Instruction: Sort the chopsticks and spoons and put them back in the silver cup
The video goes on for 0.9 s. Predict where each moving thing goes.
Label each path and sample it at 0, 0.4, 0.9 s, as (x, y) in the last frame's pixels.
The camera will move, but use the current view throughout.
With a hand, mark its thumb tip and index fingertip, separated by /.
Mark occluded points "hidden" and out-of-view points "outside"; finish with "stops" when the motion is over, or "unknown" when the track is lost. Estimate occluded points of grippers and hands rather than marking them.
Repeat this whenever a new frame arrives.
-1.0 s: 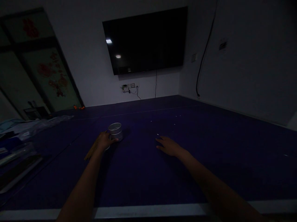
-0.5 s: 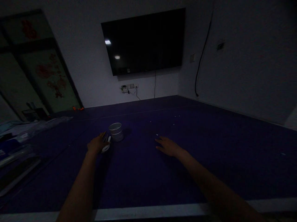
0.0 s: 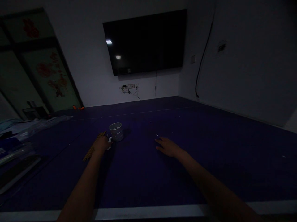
left hand: (112, 143)/(108, 142) (112, 141)/(108, 142) (105, 142)/(104, 143)

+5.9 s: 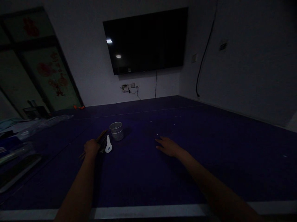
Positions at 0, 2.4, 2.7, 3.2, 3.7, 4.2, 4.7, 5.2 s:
bundle of wooden chopsticks: (93, 144) (83, 129) (113, 122) (145, 144) (143, 145) stops
left hand: (99, 145)/(96, 145) (90, 133)/(90, 134) (116, 125)/(116, 125) unknown
right hand: (156, 148)/(155, 140) (156, 148)/(155, 140) (156, 145)/(154, 136) (146, 142)/(144, 135) (145, 146)/(140, 145) (146, 148)/(142, 143) (143, 151)/(140, 144) (144, 152)/(141, 144)

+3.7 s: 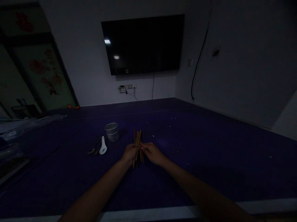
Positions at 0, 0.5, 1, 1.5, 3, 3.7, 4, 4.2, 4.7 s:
left hand: (143, 147)/(142, 148) (142, 145)/(142, 146) (138, 145)/(139, 148) (136, 144)/(140, 146) (136, 147)/(135, 149) stops
right hand: (140, 148)/(135, 147) (141, 149)/(137, 145) (138, 153)/(136, 145) (139, 154)/(136, 146) (137, 157)/(135, 148) stops

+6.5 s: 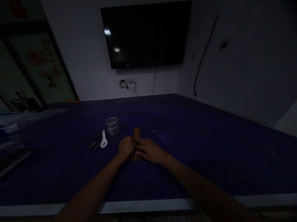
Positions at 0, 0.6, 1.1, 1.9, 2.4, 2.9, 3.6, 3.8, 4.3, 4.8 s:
left hand: (134, 140)/(134, 142) (135, 141)/(135, 143) (135, 141)/(135, 143) (135, 141)/(134, 142) (136, 141)/(135, 142) (135, 140)/(135, 141) (139, 144)/(138, 145) stops
right hand: (137, 154)/(133, 149) (139, 152)/(136, 144) (140, 151)/(137, 143) (139, 152)/(137, 144) (139, 152)/(136, 144) (139, 152)/(135, 143) (144, 146)/(140, 146) (144, 147)/(140, 147) stops

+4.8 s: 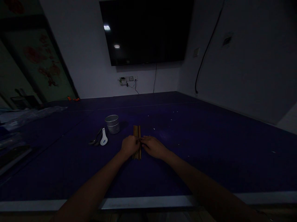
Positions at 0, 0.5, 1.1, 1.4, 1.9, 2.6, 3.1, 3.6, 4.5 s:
left hand: (138, 142)/(139, 143) (137, 141)/(138, 141) (141, 143)/(139, 144) (142, 144)/(139, 145) (143, 143)/(139, 144) (133, 141)/(130, 143) (132, 140)/(129, 143) (132, 140)/(132, 142) (133, 139)/(133, 140)
right hand: (143, 146)/(138, 144) (143, 145)/(139, 144) (145, 143)/(141, 145) (145, 143)/(143, 145) (146, 142)/(144, 145) (143, 145)/(140, 145) (142, 146)/(139, 144) (141, 147)/(136, 143) (140, 147)/(136, 143)

